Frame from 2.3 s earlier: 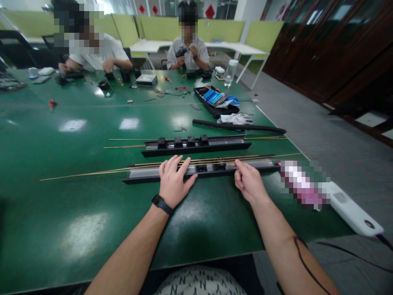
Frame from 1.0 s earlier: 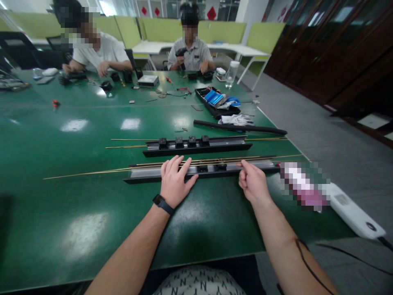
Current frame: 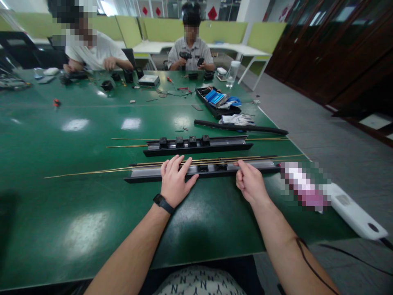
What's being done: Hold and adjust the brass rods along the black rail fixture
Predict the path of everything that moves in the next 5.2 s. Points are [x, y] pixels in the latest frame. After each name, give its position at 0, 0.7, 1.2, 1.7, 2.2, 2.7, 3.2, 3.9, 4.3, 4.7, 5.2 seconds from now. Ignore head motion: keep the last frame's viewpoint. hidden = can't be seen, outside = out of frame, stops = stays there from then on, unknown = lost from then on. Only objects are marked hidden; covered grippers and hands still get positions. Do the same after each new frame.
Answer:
long thin brass rod: [193, 162] [192, 162] [190, 162] [188, 162] [187, 162] [184, 162] [182, 162] [180, 162] stops

